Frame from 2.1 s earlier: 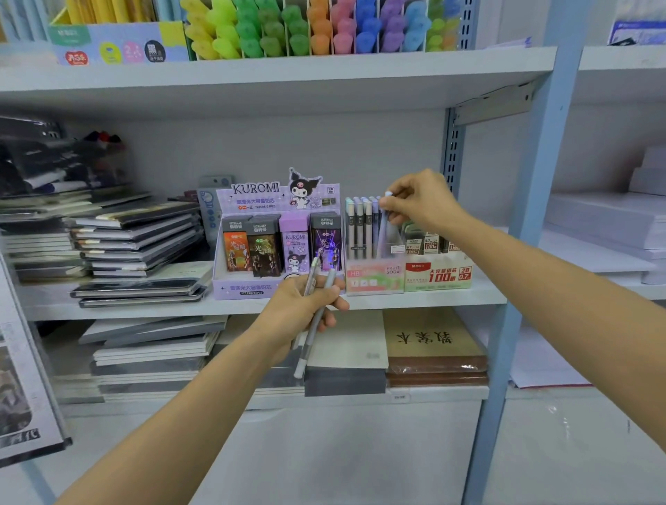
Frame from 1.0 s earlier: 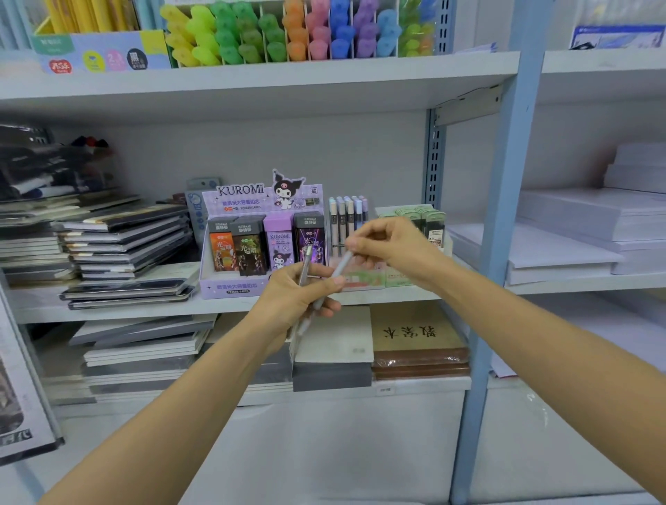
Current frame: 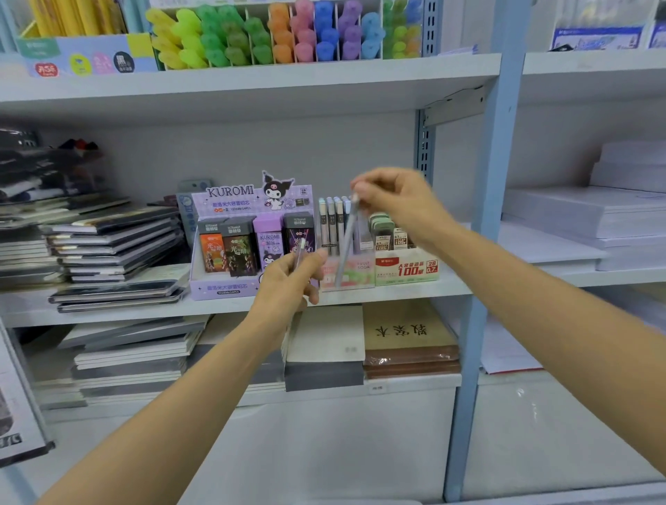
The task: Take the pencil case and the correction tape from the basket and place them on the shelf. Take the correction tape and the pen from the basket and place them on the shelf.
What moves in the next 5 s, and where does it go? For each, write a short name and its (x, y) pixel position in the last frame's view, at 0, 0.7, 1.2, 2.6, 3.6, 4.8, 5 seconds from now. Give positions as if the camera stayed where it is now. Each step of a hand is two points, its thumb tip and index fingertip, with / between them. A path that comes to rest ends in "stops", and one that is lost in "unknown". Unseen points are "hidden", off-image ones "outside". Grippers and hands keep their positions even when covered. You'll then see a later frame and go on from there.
gray pen with white tip: (347, 239) (368, 219) (356, 227) (356, 221) stops
green-capped lead refill case: (299, 260) (297, 292) (297, 288) (418, 219) (429, 218) (428, 237) (428, 237)
left hand: (321, 251)/(323, 265) (303, 263)/(305, 268) (313, 276)/(308, 264) (390, 285)/(390, 236) (386, 290)/(389, 241) (327, 428)/(336, 415) outside
right hand: (360, 193)/(352, 190) (366, 187)/(363, 186) (352, 204)/(354, 201) (427, 207)/(425, 204) (432, 201)/(429, 200) (345, 393)/(343, 397) outside

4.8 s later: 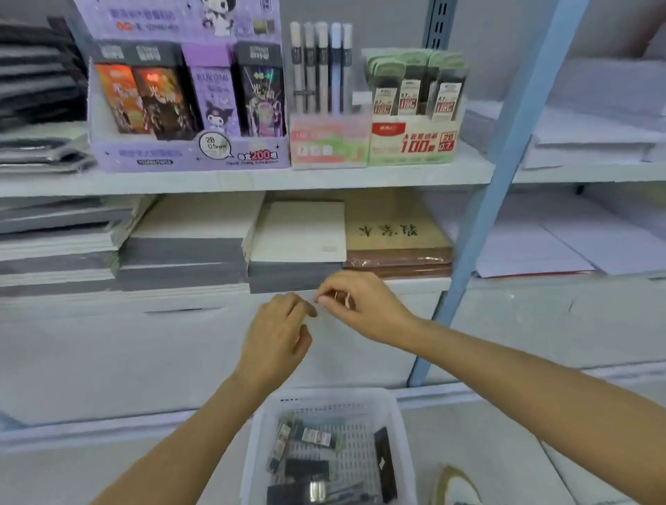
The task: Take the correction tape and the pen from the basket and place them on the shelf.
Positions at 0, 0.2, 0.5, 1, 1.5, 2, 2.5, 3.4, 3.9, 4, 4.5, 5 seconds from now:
purple and yellow pastel pen: hidden hidden hidden (316, 493) (304, 446) (262, 442) (298, 413) (285, 305) (316, 227) (326, 214) (357, 96) (388, 80)
mint green pastel pen: hidden hidden hidden hidden (303, 453) hidden hidden (285, 338) (310, 268) (319, 255) (366, 106) (398, 81)
pair of green-capped lead refill cases: (303, 481) (303, 481) (303, 481) (303, 481) (303, 481) (296, 487) (302, 437) (322, 319) (360, 240) (373, 230) (488, 36) (477, 44)
left hand: (300, 332)/(310, 318) (273, 425)/(284, 406) (275, 475)/(270, 433) (279, 475)/(275, 442) (301, 457)/(296, 467) (264, 448)/(255, 464) (309, 455)/(290, 426) (318, 316)/(319, 318) (342, 269)/(352, 252) (347, 263)/(362, 244) (377, 116)/(394, 118) (398, 91)/(412, 91)
right hand: (322, 296)/(319, 300) (317, 399)/(315, 399) (338, 496)/(339, 470) (331, 491)/(339, 500) (317, 432)/(317, 438) (303, 499)/(311, 476) (301, 437)/(306, 447) (340, 294)/(334, 286) (371, 207)/(355, 189) (377, 197)/(360, 189) (501, 7)/(487, 21) (472, 24)/(464, 22)

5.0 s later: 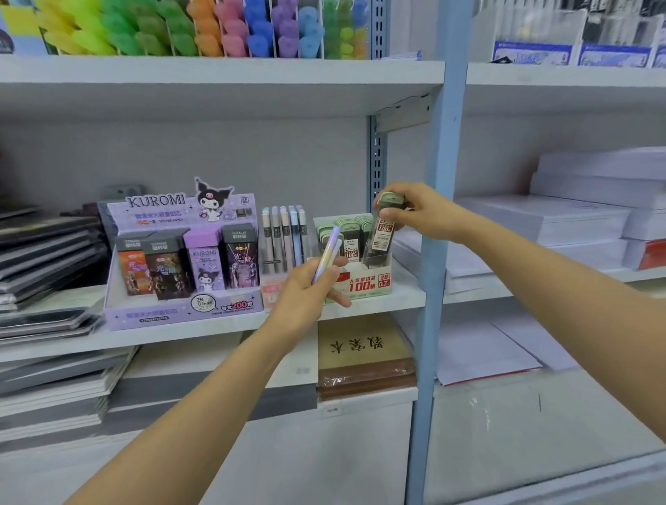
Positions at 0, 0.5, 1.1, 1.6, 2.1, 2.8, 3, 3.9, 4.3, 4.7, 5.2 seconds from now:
purple and yellow pastel pen: (327, 255) (320, 253) (322, 253) (279, 257) (267, 290) (316, 214) (313, 229) hidden hidden hidden hidden
mint green pastel pen: (334, 255) (320, 275) (314, 298) (238, 288) (225, 284) (232, 254) (242, 255) (274, 259) (255, 252) (281, 277) (306, 225)
left hand: (334, 263)/(345, 258) (330, 261)/(342, 258) (335, 264)/(349, 272) (266, 278)/(269, 276) (266, 270)/(262, 269) (231, 260)/(246, 252) (242, 262)/(255, 251) (266, 272)/(263, 268) (251, 256)/(257, 248) (281, 260)/(274, 254) (288, 305)/(283, 245)
right hand: (380, 213)/(376, 210) (372, 234)/(372, 217) (330, 233)/(319, 226) (324, 234)/(322, 231) (277, 250)/(274, 250) (322, 187)/(314, 187) (315, 209)/(308, 210) (275, 240)/(270, 244) (292, 285)/(292, 275) (265, 230)/(265, 221) (322, 183)/(316, 184)

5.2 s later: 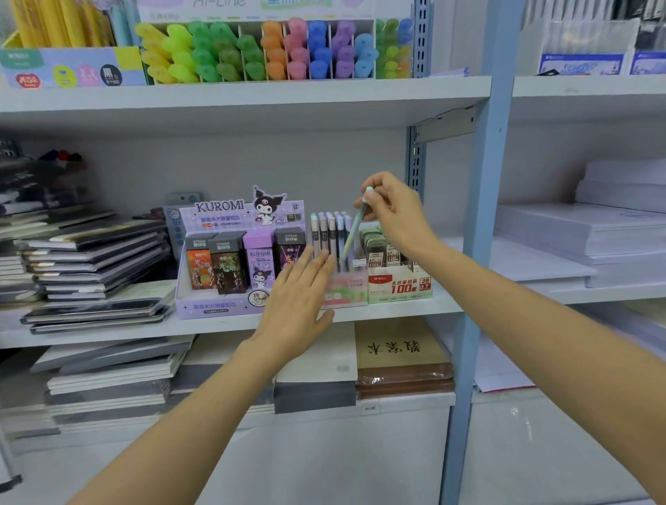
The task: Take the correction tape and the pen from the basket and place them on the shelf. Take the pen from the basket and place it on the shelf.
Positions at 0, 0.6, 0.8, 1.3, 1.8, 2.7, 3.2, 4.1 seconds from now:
mint green pastel pen: (354, 229) (344, 246) (341, 246) hidden hidden hidden hidden hidden
pale pink pen: hidden hidden hidden hidden outside outside (304, 489) (342, 211)
light gray pen with white cap: hidden hidden hidden outside outside outside outside (271, 309)
dark gray pen: hidden hidden hidden outside outside outside outside (268, 318)
left hand: (336, 303)/(332, 247) (333, 304)/(332, 252) (331, 305)/(332, 256) outside outside outside (301, 498)/outside (283, 278)/(288, 290)
right hand: (370, 190)/(364, 192) (342, 221)/(341, 217) (343, 223)/(340, 217) outside outside outside (300, 470)/(303, 466) (360, 188)/(357, 172)

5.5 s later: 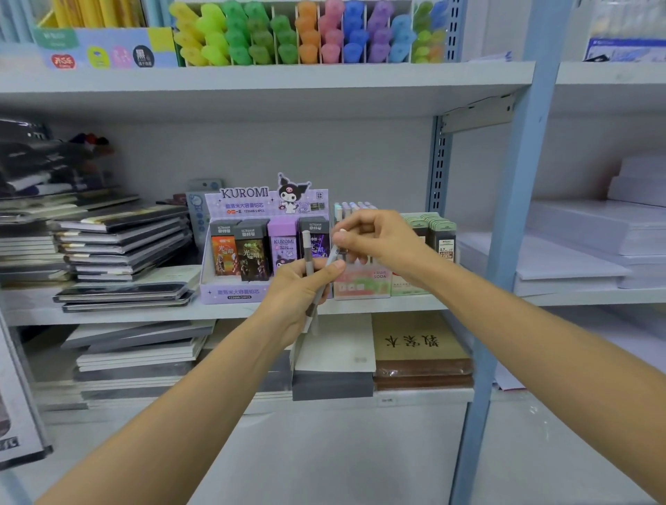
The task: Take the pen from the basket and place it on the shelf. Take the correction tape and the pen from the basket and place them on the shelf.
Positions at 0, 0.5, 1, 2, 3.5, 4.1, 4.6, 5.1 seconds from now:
light gray pen with white cap: (322, 286) (314, 247) (349, 228) (359, 226) hidden hidden hidden hidden
dark gray pen: (308, 260) (281, 268) (303, 264) (304, 273) (342, 226) (354, 228) (347, 230) hidden
left hand: (344, 262)/(341, 275) (305, 243)/(306, 241) (315, 241)/(326, 244) (313, 261)/(325, 260) (324, 262)/(313, 234) (328, 282)/(337, 240) (328, 283)/(337, 240) (312, 358)/(325, 339)
right hand: (333, 236)/(331, 233) (351, 283)/(349, 277) (364, 190)/(357, 181) (363, 206)/(356, 200) (367, 186)/(362, 179) (360, 204)/(356, 202) (346, 212)/(347, 206) (321, 314)/(322, 327)

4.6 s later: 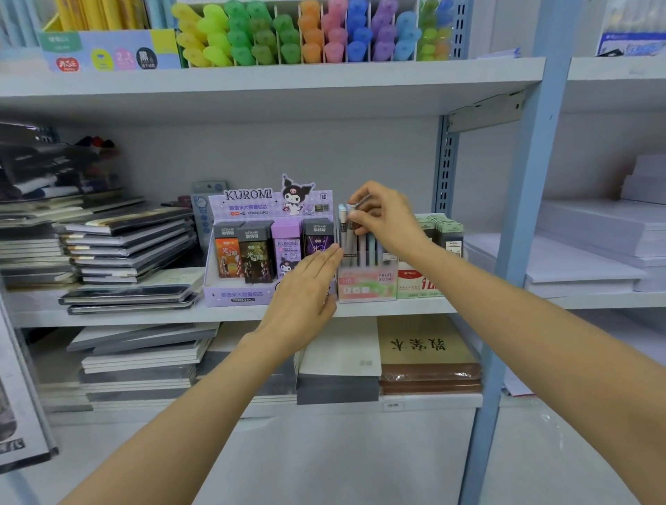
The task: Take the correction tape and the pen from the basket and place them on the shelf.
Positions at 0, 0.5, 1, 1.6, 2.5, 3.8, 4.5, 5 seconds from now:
labeled lead refill case: hidden hidden outside outside outside (333, 441) (368, 280) (382, 260)
labeled lead refill case: hidden hidden outside outside outside (353, 466) (466, 223) (446, 227)
light blue pen and clear pen: hidden hidden hidden outside outside (389, 446) (506, 208) (468, 192)
left hand: (333, 286)/(342, 241) (316, 362)/(329, 342) outside outside outside (361, 453)/(350, 454) (374, 294)/(374, 287) (375, 271)/(375, 261)
right hand: (351, 213)/(352, 207) (326, 318)/(326, 331) outside outside outside (349, 426)/(367, 438) (479, 196)/(486, 208) (448, 202)/(464, 215)

